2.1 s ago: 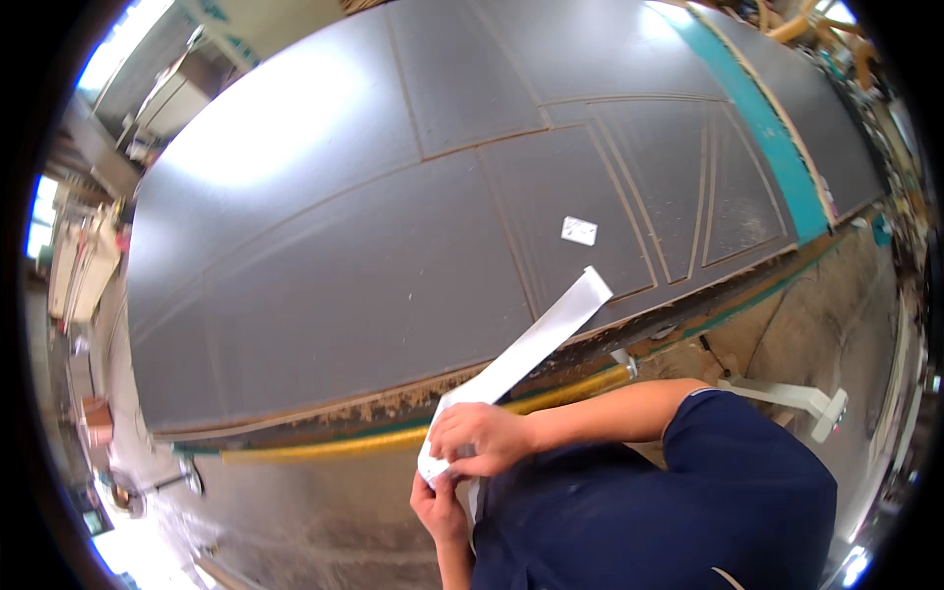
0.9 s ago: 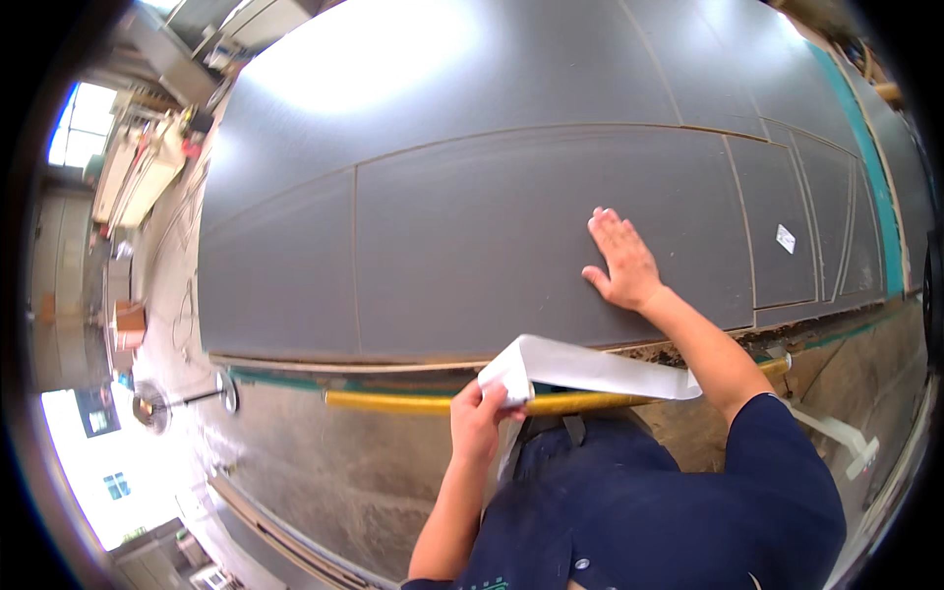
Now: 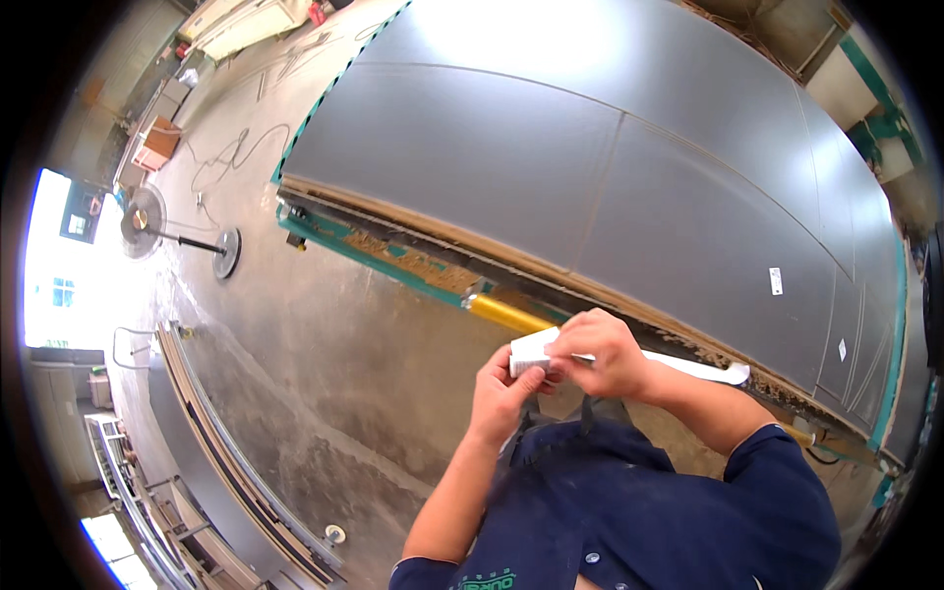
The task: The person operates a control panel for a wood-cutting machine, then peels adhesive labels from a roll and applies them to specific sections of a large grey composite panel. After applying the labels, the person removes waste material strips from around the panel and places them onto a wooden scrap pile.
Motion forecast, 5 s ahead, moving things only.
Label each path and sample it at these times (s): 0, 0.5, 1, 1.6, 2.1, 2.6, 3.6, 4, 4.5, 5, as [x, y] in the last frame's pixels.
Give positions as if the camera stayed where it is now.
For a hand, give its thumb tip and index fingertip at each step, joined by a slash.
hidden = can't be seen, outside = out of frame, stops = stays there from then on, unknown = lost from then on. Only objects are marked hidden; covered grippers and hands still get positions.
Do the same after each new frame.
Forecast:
roll of white adhesive labels: [533, 354] [403, 311] [390, 290] [384, 300] [357, 335] [355, 349] [527, 377] [675, 457] [779, 529] [827, 508]
white backing paper strip: [686, 369] [489, 336] [482, 268] [487, 305] [453, 355] [458, 370] [613, 385] [735, 477] [796, 527] [809, 528]
white label sticker: hidden hidden [389, 178] [472, 131] stops
left hand: [542, 365]/[542, 347] [400, 311]/[409, 299] [388, 290]/[395, 283] [381, 301]/[388, 294] [351, 342]/[360, 331] [348, 353]/[358, 346] [528, 379]/[532, 381] [661, 465]/[671, 458] [768, 532]/[771, 527] [823, 509]/[819, 508]
right hand: [564, 365]/[559, 353] [410, 291]/[414, 292] [406, 162]/[407, 163] [471, 155]/[473, 142] [463, 193]/[479, 159] [459, 240]/[480, 208] [544, 402]/[547, 394] [700, 480]/[688, 476] [767, 544]/[785, 542] [824, 518]/[832, 514]

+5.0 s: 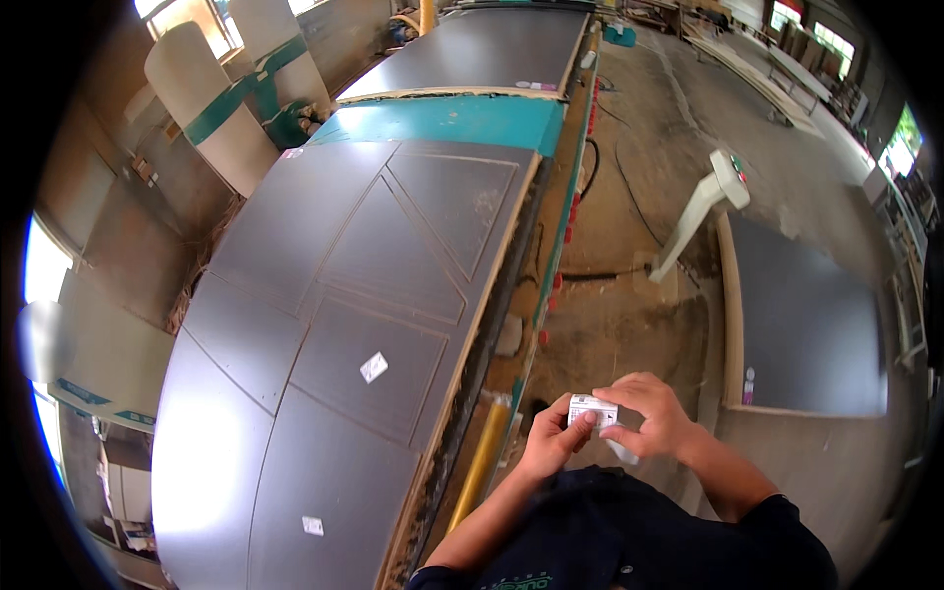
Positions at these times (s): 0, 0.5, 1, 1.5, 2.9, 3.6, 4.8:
roll of white adhesive labels: [592, 413] [532, 266] [500, 273] [501, 285] [442, 294] [448, 324] [389, 301]
white backing paper strip: [622, 451] [584, 277] [524, 246] [521, 260] hidden [471, 282] [442, 262]
white label sticker: hidden hidden [420, 179] [440, 160] [446, 182] stops
white label sticker: hidden hidden hidden hidden hidden [376, 296] [382, 257]
left hand: [595, 418]/[594, 420] [543, 273]/[539, 275] [512, 271]/[509, 277] [507, 280]/[506, 284] [446, 300]/[445, 301] [458, 323]/[451, 327] [394, 305]/[391, 302]
right hand: [610, 422]/[606, 404] [546, 256]/[535, 247] [425, 180]/[426, 184] [450, 158]/[447, 155] [454, 278]/[442, 274] [383, 290]/[385, 290] [421, 258]/[403, 253]

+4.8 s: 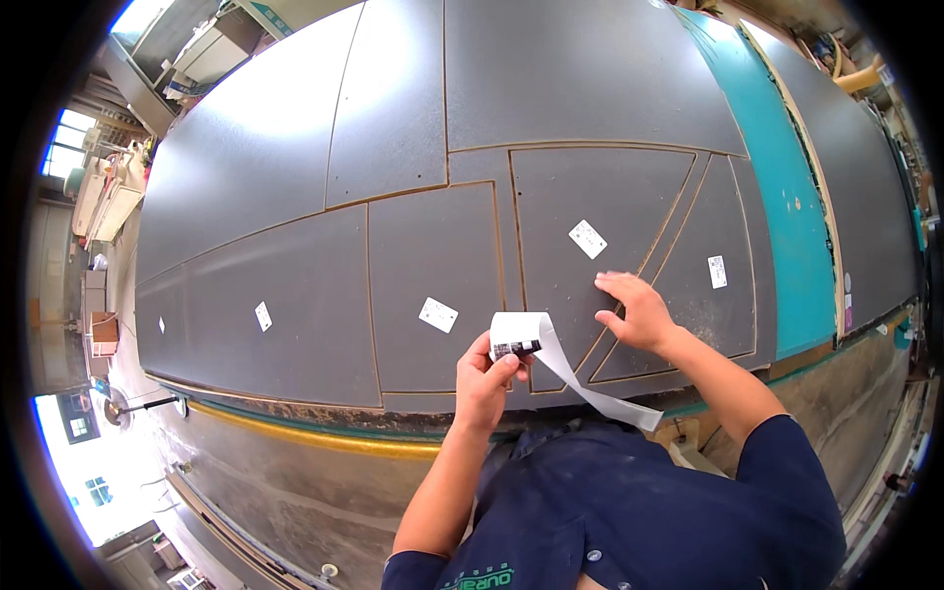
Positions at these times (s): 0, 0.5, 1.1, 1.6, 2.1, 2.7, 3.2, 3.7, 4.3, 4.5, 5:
roll of white adhesive labels: [516, 335] [523, 343] [572, 390] [596, 420] [595, 403] [567, 330] [548, 256] [525, 241] [504, 265] stops
white backing paper strip: [590, 394] [597, 412] [610, 450] [620, 474] [625, 436] [629, 395] [608, 331] [588, 294] [569, 304] stops
black-printed label sticker: [516, 348] [524, 349] [574, 419] [599, 451] [600, 428] [573, 339] [546, 251] [526, 225] [422, 103] [516, 52] [564, 81]
left hand: [512, 349]/[518, 334] [526, 358]/[531, 339] [577, 428]/[567, 369] [597, 456]/[589, 396] [593, 431]/[588, 377] [576, 361]/[566, 318] [559, 288]/[550, 263] [542, 258]/[536, 242] [512, 281]/[505, 264] stops
right hand: [601, 313]/[601, 281] [559, 362]/[567, 345] [604, 427]/[631, 403] [630, 462]/[661, 431] [629, 443]/[640, 426] [638, 368]/[657, 333] [584, 280]/[578, 252] [555, 239]/[552, 232] [436, 95]/[437, 96] [533, 53]/[531, 53] [564, 100]/[566, 88]

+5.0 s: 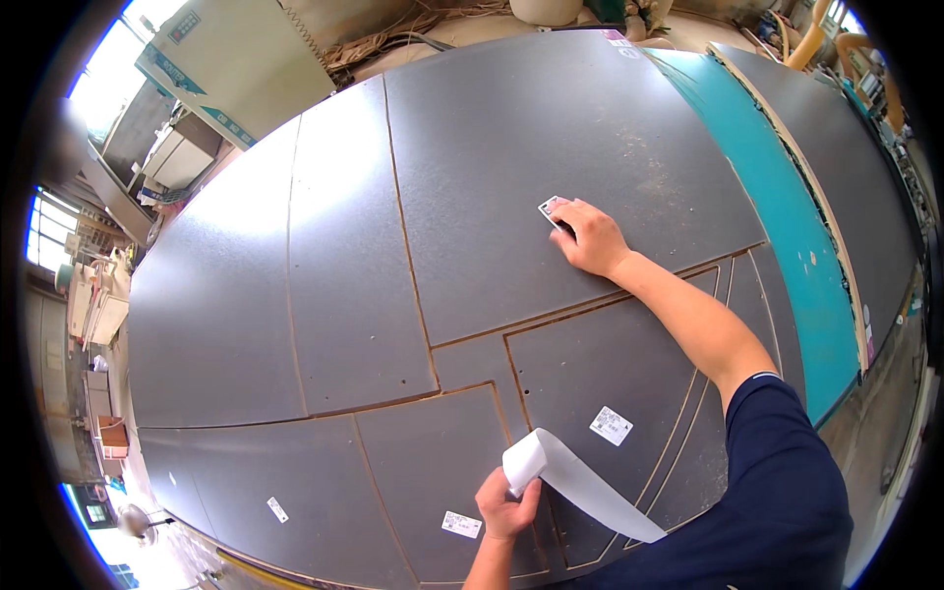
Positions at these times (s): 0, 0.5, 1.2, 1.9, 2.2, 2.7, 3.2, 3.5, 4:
roll of white adhesive labels: [524, 463] [509, 456] outside outside [333, 589] [346, 556] [340, 549] [311, 545] outside
white backing paper strip: [596, 493] [606, 512] outside outside outside [422, 531] [434, 523] [391, 532] outside
white label sticker: hidden hidden outside outside outside [287, 360] [346, 320] stops
left hand: [536, 479]/[526, 467] [518, 466]/[516, 463] outside outside outside/[342, 578] [345, 564]/[350, 553] [333, 555]/[342, 545] [306, 549]/[314, 542] outside
right hand: [558, 235]/[556, 215] [604, 350]/[603, 308] outside outside outside/[335, 589] [298, 352]/[303, 347] [356, 341]/[354, 317] [365, 375]/[367, 334] outside

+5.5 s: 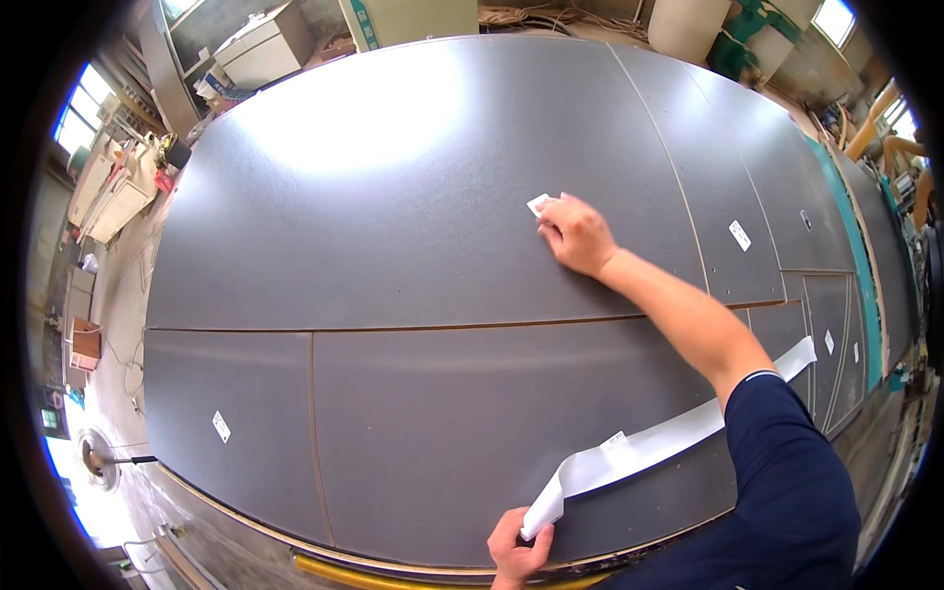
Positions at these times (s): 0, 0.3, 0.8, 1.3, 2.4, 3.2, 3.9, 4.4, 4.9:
roll of white adhesive labels: [538, 519] [538, 511] [563, 565] outside outside [170, 527] [123, 416] hidden hidden
white backing paper strip: [656, 442] [663, 441] [748, 443] [747, 521] outside [149, 541] [112, 403] [100, 292] [110, 217]
left hand: [549, 525]/[538, 515] [546, 520]/[536, 511] [561, 570]/[563, 548] outside outside [157, 529]/[158, 522] [122, 420]/[126, 416] [87, 296]/[86, 276] [109, 218]/[113, 212]
right hand: [546, 229]/[549, 213] [544, 267]/[549, 220] [571, 558]/[549, 535] outside outside [144, 540]/[146, 538] [93, 417]/[95, 420] [112, 302]/[116, 301] [109, 213]/[110, 213]

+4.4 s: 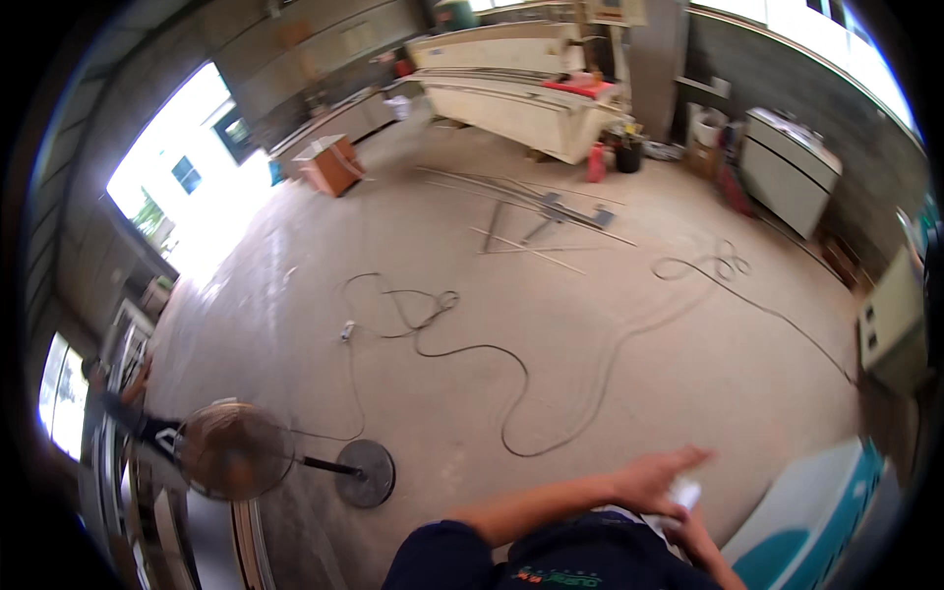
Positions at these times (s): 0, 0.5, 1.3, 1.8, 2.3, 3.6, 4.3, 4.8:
roll of white adhesive labels: hidden hidden hidden [697, 104] [686, 92] [751, 170] [772, 233] [751, 362]
white backing paper strip: [683, 496] [722, 272] [739, 150] [699, 100] [735, 90] hidden hidden hidden
left hand: [681, 513]/[712, 453] [731, 285]/[719, 260] [725, 141]/[720, 130] [700, 103]/[702, 107] [692, 92]/[690, 94] [752, 167]/[748, 180] [771, 236]/[770, 243] [746, 374]/[742, 377]
right hand: [666, 513]/[661, 504] [728, 265]/[718, 258] [735, 148]/[735, 148] [701, 95]/[695, 99] [733, 90]/[731, 90] [692, 176]/[693, 174] [677, 269]/[674, 275] [619, 298]/[619, 298]

